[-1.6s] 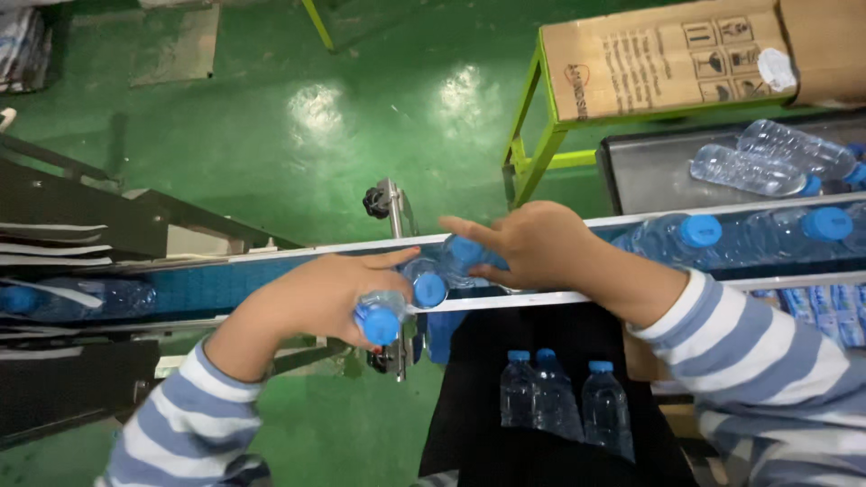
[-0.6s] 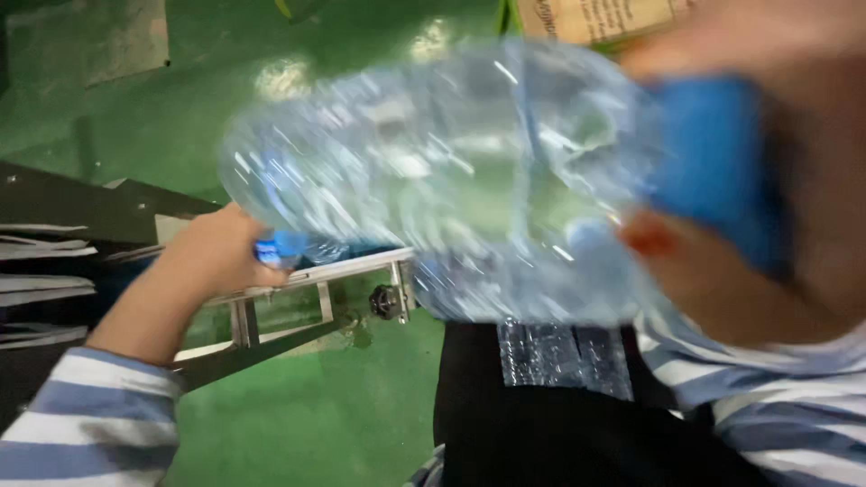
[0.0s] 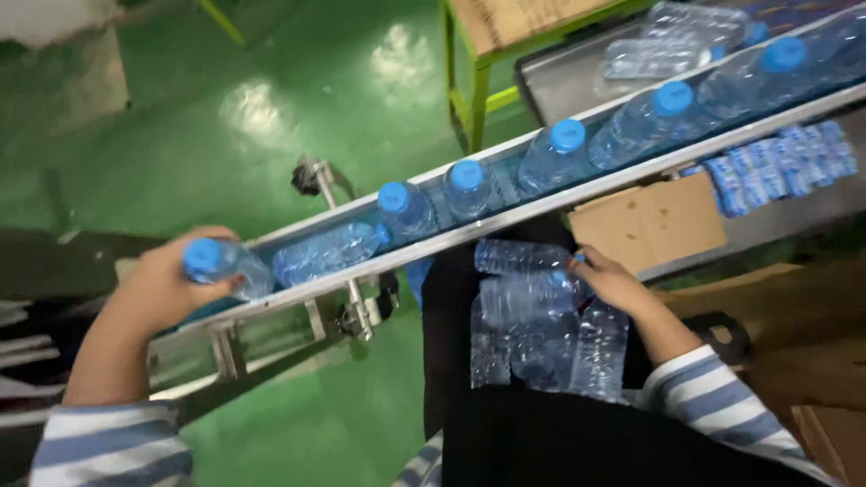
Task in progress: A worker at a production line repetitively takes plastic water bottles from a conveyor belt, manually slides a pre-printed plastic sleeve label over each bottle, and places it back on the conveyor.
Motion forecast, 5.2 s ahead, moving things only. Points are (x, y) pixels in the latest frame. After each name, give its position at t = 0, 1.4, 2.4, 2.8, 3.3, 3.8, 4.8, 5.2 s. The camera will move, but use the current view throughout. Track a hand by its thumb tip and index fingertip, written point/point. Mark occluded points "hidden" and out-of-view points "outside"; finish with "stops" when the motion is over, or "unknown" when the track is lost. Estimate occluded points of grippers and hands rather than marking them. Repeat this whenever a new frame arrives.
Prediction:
clear bottle with blue cap: (227, 266) (268, 257) (268, 257) (268, 257) hidden hidden hidden hidden
clear bottle with blue cap: (528, 257) (526, 231) hidden hidden hidden hidden hidden hidden
clear bottle with blue cap: (329, 252) (235, 282) (142, 313) hidden hidden hidden hidden hidden
clear bottle with blue cap: hidden (515, 261) (578, 242) (607, 251) stops
clear bottle with blue cap: hidden hidden hidden (384, 237) (384, 237) (506, 337) (547, 272) (547, 272)
stack of blue sleeve labels: hidden hidden (446, 307) (234, 378) hidden hidden (428, 388) (417, 386)
left hand: (234, 299)/(237, 260) (436, 315)/(442, 299) (465, 299)/(437, 294) (292, 357)/(257, 344) (83, 314)/(51, 330) unknown
right hand: (571, 272)/(573, 275) (175, 295)/(194, 273) (595, 275)/(581, 268) (512, 318)/(496, 288) (460, 301)/(453, 249) (506, 383)/(504, 328) (762, 222)/(754, 214) (839, 150)/(852, 156)

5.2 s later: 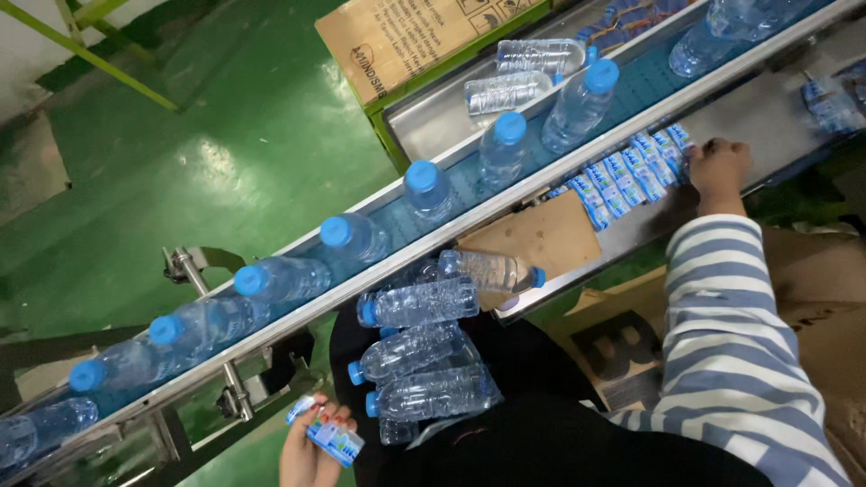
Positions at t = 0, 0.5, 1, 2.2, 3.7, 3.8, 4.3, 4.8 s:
clear bottle with blue cap: (419, 303) (419, 303) (419, 303) (419, 303) (425, 302) (419, 304) (411, 325) (390, 364)
stack of blue sleeve labels: (326, 432) (331, 420) hidden (440, 336) (363, 322) (386, 315) (384, 312) (389, 364)
blue sleeve label: hidden hidden hidden hidden (476, 270) (478, 268) (467, 304) (478, 275)
left hand: (318, 408)/(321, 406) (322, 401)/(326, 398) (319, 374)/(326, 361) (444, 314)/(446, 316) (390, 327)/(393, 315) (406, 324)/(406, 308) (421, 314)/(403, 318) (451, 370)/(398, 335)
right hand: (688, 134)/(702, 137) (661, 153)/(671, 158) (634, 167)/(650, 159) (464, 335)/(462, 326) (502, 263)/(496, 272) (501, 258)/(494, 265) (486, 297)/(482, 308) (505, 288)/(506, 296)

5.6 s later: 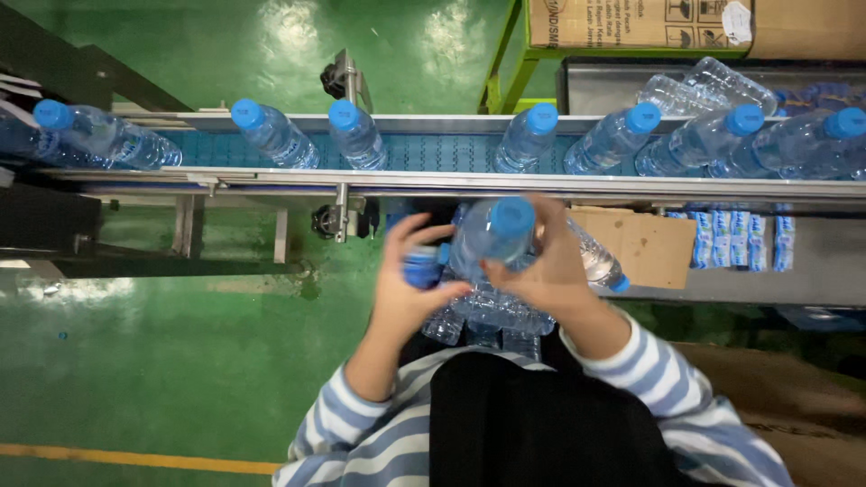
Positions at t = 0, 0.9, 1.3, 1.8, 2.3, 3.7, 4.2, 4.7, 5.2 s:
clear bottle with blue cap: (595, 260) (595, 260) (595, 260) (595, 260) (595, 260) (656, 258) (640, 221) (646, 216) (639, 219)
clear bottle with blue cap: (492, 237) (410, 80) (410, 80) (410, 80) hidden hidden hidden hidden hidden
stack of blue sleeve labels: (421, 266) (452, 267) (502, 264) (496, 264) (552, 257) (602, 254) (537, 280) (549, 270) (522, 277)
blue sleeve label: hidden (491, 268) (686, 191) (636, 144) hidden hidden hidden hidden hidden
blue sleeve label: hidden hidden hidden hidden hidden hidden hidden (575, 285) (630, 222)
left hand: (469, 299)/(431, 230) (471, 254)/(467, 249) (512, 232)/(516, 248) (506, 245)/(514, 247) (579, 255)/(570, 255) (624, 292)/(619, 241) (550, 264)/(565, 269) (584, 268)/(570, 283) (530, 258)/(547, 256)
right hand: (481, 267)/(522, 203) (483, 281)/(485, 268) (670, 201)/(670, 202) (608, 171)/(693, 122) (587, 282)/(595, 269) (600, 289)/(635, 263) (604, 241)/(664, 215) (579, 302)/(579, 294) (626, 233)/(673, 230)

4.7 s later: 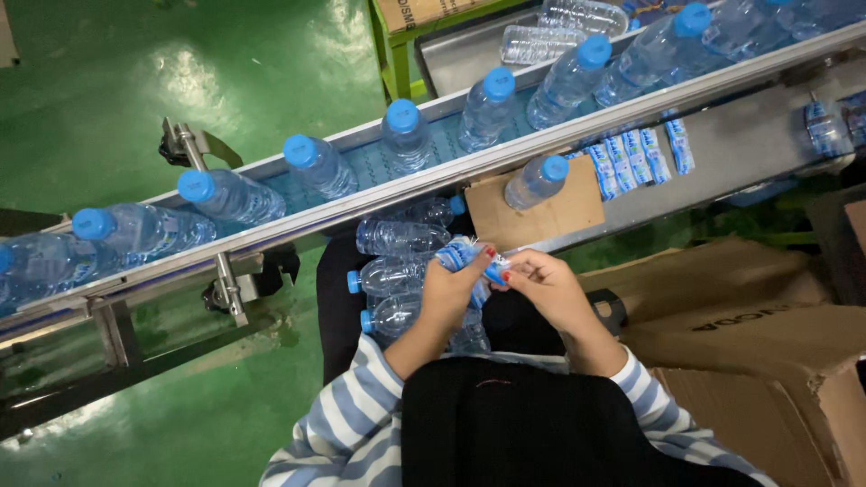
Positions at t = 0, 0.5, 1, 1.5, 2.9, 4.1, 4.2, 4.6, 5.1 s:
clear bottle with blue cap: (388, 276) (388, 276) (388, 276) (401, 281) (598, 164) stops
stack of blue sleeve labels: (467, 265) (448, 278) (397, 294) (371, 321) (468, 270) (435, 279) (440, 276) (468, 280) (471, 288)
blue sleeve label: (498, 269) (530, 187) stops
blue sleeve label: hidden hidden hidden hidden hidden hidden (459, 271) (496, 263) (590, 163)
left hand: (498, 251)/(491, 270) (447, 258)/(465, 249) (403, 272)/(413, 263) (371, 301)/(384, 297) (496, 268)/(491, 283) (439, 264)/(447, 258) (450, 264)/(455, 258) (472, 261)/(481, 258) (474, 270)/(488, 263)
right hand: (511, 281)/(509, 273) (533, 197)/(571, 181) (525, 218)/(580, 188) (405, 303)/(392, 260) (508, 294)/(503, 278) (448, 260)/(460, 228) (462, 288)/(464, 262) (521, 273)/(517, 264) (578, 181)/(634, 146)

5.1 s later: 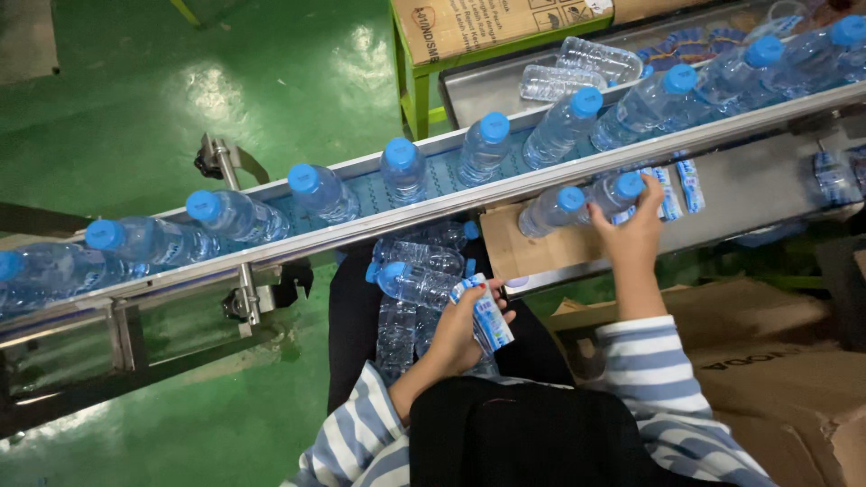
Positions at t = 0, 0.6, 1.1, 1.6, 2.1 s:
clear bottle with blue cap: (417, 284) (417, 284) (417, 284) (420, 286) (777, 221)
stack of blue sleeve labels: (484, 313) (449, 300) (375, 326) (361, 331) (401, 319)
blue sleeve label: hidden (494, 278) (453, 163) (406, 180) (406, 180)
left hand: (488, 295)/(502, 289) (455, 284)/(463, 280) (362, 303)/(379, 298) (350, 318)/(358, 309) (392, 298)/(409, 298)
right hand: (594, 214)/(651, 184) (505, 278)/(507, 283) (429, 185)/(465, 135) (417, 321)/(417, 269) (753, 210)/(855, 235)

